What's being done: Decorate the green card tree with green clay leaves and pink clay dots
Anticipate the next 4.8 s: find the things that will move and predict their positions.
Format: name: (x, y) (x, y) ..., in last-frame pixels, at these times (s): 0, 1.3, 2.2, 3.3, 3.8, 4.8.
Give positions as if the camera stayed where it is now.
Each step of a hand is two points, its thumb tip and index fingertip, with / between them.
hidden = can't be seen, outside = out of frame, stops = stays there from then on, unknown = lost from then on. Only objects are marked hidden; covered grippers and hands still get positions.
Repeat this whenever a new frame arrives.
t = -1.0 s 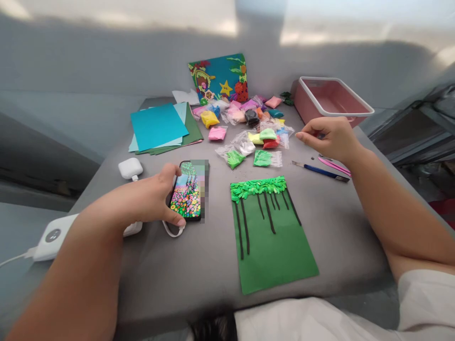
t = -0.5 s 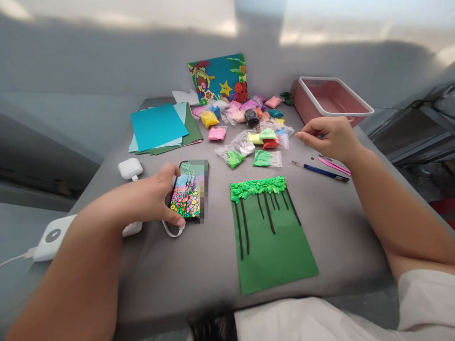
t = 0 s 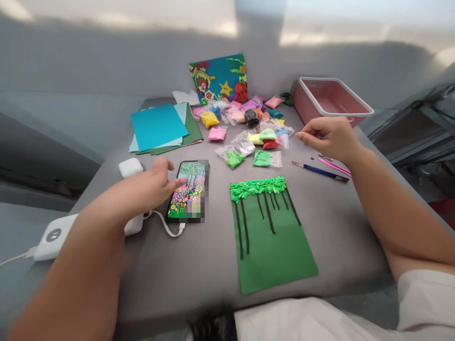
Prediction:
small bag of light pink clay: (235, 114) (235, 114) (235, 114) (235, 114) (235, 110) (272, 120)
left hand: (185, 178)/(171, 170) (203, 171)/(172, 161) (205, 171)/(175, 160) (224, 182)/(223, 174) (225, 183)/(227, 178) (207, 181)/(171, 168)
right hand: (299, 136)/(306, 142) (293, 137)/(305, 147) (283, 149)/(278, 144) (257, 116)/(250, 113) (237, 114)/(238, 107) (263, 114)/(260, 108)

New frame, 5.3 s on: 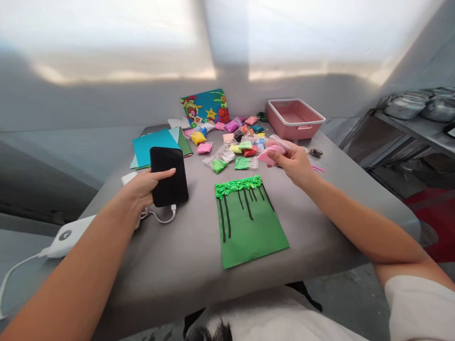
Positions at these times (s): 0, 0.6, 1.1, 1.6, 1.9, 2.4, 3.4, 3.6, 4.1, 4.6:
black smartphone: (169, 176) (175, 184) (178, 188) stops
small bag of light pink clay: (271, 152) (270, 162) (265, 169) (265, 170) (266, 169) (241, 187) (241, 169) (240, 170) (225, 187) (235, 175)
left hand: (182, 171)/(182, 171) (167, 161)/(186, 174) (176, 179)/(165, 176) (167, 187)/(173, 178) (167, 188)/(174, 181) (247, 203)/(242, 196) (188, 187)/(174, 183) (183, 184)/(175, 183) (234, 190)/(234, 188) (229, 187)/(221, 196)
right hand: (267, 152)/(263, 147) (269, 163)/(266, 160) (264, 169)/(263, 168) (264, 170)/(263, 169) (264, 169)/(263, 169) (238, 196)/(245, 188) (252, 160)/(257, 169) (253, 162)/(256, 170) (242, 190)/(236, 192) (234, 191)/(240, 196)

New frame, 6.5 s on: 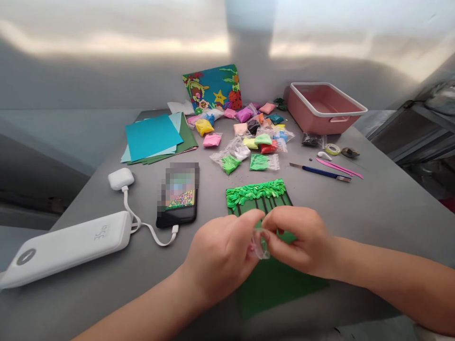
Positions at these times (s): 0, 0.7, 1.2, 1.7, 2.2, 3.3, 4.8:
small bag of light pink clay: (259, 242) (257, 235) (246, 224) (244, 230) (248, 236) (245, 223) (266, 210)
left hand: (252, 233)/(259, 219) (257, 230)/(261, 215) (274, 224)/(261, 220) (272, 222)/(262, 219) (279, 231)/(266, 221) (264, 215)/(252, 221) (254, 205)/(248, 206)
right hand: (268, 230)/(275, 244) (254, 241)/(255, 240) (266, 225)/(264, 226) (266, 229)/(261, 238) (264, 239)/(256, 242) (268, 199)/(260, 191) (274, 200)/(274, 206)

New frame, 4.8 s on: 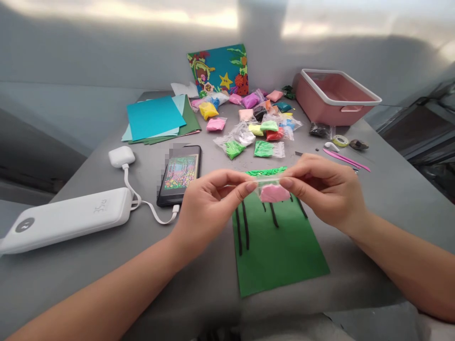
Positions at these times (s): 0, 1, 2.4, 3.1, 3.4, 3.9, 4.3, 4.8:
small bag of light pink clay: (272, 190) (268, 212) (251, 218) (252, 223) (255, 220) (268, 190) (268, 195) (273, 193)
left hand: (261, 185)/(253, 186) (266, 202)/(265, 211) (267, 193)/(264, 191) (267, 204)/(266, 195) (267, 204)/(264, 193) (265, 208)/(259, 220) (264, 202)/(261, 219) (261, 204)/(254, 222)
right hand: (281, 180)/(281, 187) (269, 203)/(277, 208) (270, 198)/(273, 214) (271, 207)/(263, 211) (276, 213)/(269, 217) (274, 205)/(267, 210) (264, 215)/(272, 218) (286, 198)/(307, 214)

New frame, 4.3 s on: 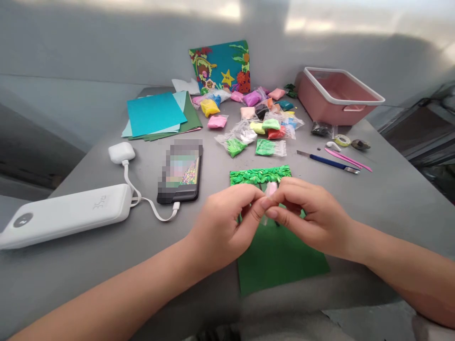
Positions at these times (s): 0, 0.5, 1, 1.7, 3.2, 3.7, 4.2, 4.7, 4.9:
small bag of light pink clay: (270, 193) (276, 191) (263, 209) (267, 224) (256, 200) (261, 202) (253, 196) stops
piece of pink clay: hidden hidden hidden hidden (280, 191) (317, 162) (298, 172) hidden hidden
left hand: (267, 201)/(263, 218) (264, 201)/(256, 220) (254, 211)/(268, 183) (255, 217)/(274, 195) (266, 204)/(256, 172) (269, 207)/(266, 187) (278, 211)/(259, 189) (285, 215)/(268, 198) (286, 209)/(267, 196)
right hand: (267, 213)/(274, 216) (289, 197)/(310, 213) (280, 204)/(291, 211) (269, 221)/(273, 228) (288, 191)/(268, 192) (304, 162)/(304, 166) (292, 154)/(279, 158) (286, 185)/(275, 185) (297, 194)/(265, 189)

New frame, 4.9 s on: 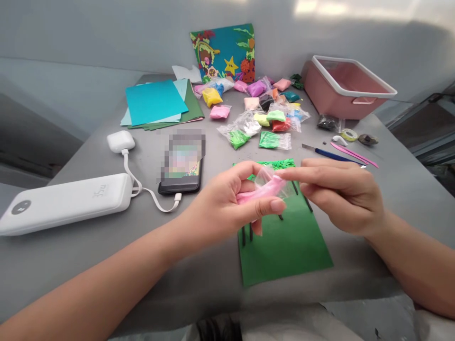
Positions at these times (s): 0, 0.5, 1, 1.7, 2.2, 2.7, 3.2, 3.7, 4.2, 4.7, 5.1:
small bag of light pink clay: (262, 189) (256, 202) (264, 183) (276, 194) (278, 204) (271, 194) (275, 90) stops
piece of pink clay: hidden hidden (331, 183) hidden hidden (328, 181) (313, 93) hidden hidden hidden hidden
blue craft knife: (333, 156) (333, 156) (333, 156) (333, 156) (333, 156) (333, 156) (333, 156) (333, 156) (328, 151) (320, 174) (303, 187)
green card with clay trees: (282, 224) (282, 224) (282, 224) (282, 224) (282, 224) (282, 224) (282, 224) (282, 224) (277, 220) (267, 225) (267, 227)
left hand: (294, 202)/(272, 189) (299, 209)/(276, 184) (284, 187)/(282, 188) (268, 177)/(264, 183) (276, 192)/(279, 193) (268, 182)/(267, 187) (243, 156)/(241, 150) (293, 195)/(288, 183) (279, 224)/(269, 188) (261, 235)/(244, 185) (245, 196)/(257, 198)
right hand: (304, 187)/(272, 181) (290, 226)/(253, 222) (280, 196)/(287, 176) (294, 178)/(297, 184) (281, 193)/(288, 201) (283, 183)/(285, 187) (303, 42)/(293, 78) (264, 225)/(244, 179) (319, 156)/(320, 154) (320, 176)/(305, 174) (305, 191)/(290, 189)

